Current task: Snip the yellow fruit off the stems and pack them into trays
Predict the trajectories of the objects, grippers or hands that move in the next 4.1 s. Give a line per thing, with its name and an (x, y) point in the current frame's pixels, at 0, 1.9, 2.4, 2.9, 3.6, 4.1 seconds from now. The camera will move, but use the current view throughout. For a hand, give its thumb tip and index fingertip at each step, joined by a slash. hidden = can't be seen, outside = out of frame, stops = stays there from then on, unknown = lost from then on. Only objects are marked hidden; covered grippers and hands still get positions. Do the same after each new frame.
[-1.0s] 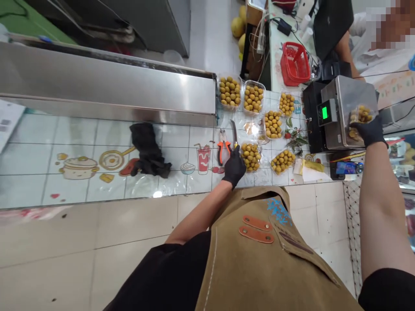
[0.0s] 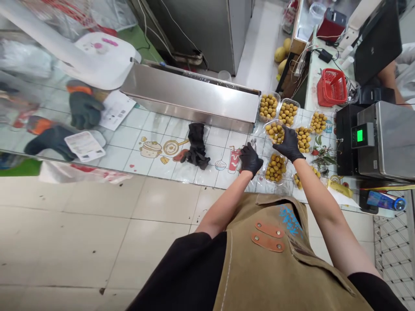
clear tray of yellow fruit: (306, 176) (405, 159) (401, 154) stops
left hand: (259, 160)/(248, 143) (262, 159)/(261, 158) stops
right hand: (274, 145)/(282, 128) (404, 172)/(396, 174) outside unknown

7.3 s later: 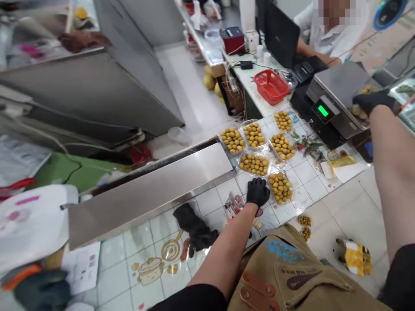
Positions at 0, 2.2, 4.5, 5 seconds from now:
clear tray of yellow fruit: hidden hidden (395, 138) (379, 116)
left hand: (266, 189)/(266, 187) (312, 241)/(311, 241) (319, 192)/(313, 169) (315, 187)/(313, 177)

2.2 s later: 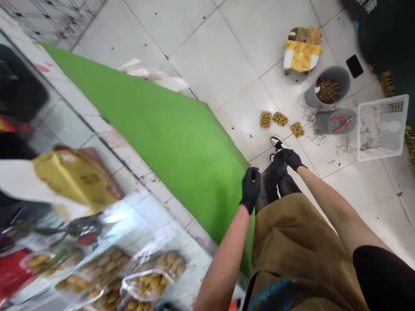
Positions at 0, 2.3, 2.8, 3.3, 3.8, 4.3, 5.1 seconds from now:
clear tray of yellow fruit: hidden (99, 259) outside outside stops
left hand: (256, 174)/(257, 173) (127, 257)/(89, 263) outside/(75, 308) outside outside outside outside

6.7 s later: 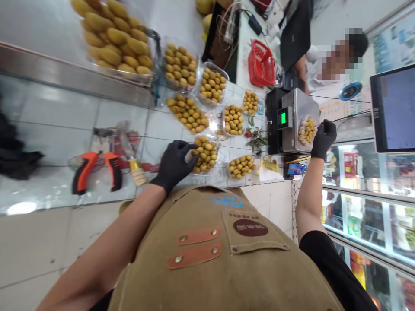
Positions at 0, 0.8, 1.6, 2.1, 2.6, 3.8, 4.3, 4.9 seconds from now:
clear tray of yellow fruit: (307, 130) (307, 130) (307, 130) (307, 130) (307, 131) (236, 158) stops
clear tray of yellow fruit: (242, 167) (242, 167) (242, 167) (242, 167) (247, 166) (255, 179) (286, 154) (312, 133)
left hand: (198, 155)/(197, 148) (191, 151)/(188, 145) (182, 153)/(180, 149) (219, 154)/(216, 145) (243, 180)/(251, 156) (246, 187)/(260, 167) (246, 152)/(249, 138) (206, 163)/(210, 149)
right hand: (322, 125)/(321, 122) (254, 151)/(252, 149) (260, 150)/(261, 143) (306, 140)/(315, 139) (300, 129)/(313, 124) (243, 193)/(260, 158) unknown

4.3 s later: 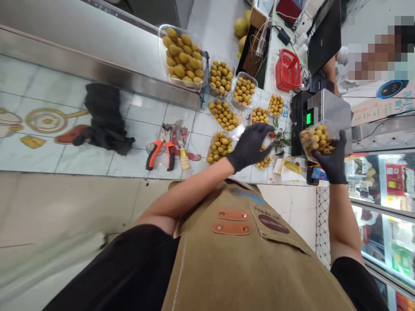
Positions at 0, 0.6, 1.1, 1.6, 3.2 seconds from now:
clear tray of yellow fruit: (309, 151) (341, 132) stops
left hand: (269, 145)/(273, 132) (233, 155)/(238, 144) (232, 155)/(235, 145) (232, 154)/(232, 148) (215, 144)/(216, 141)

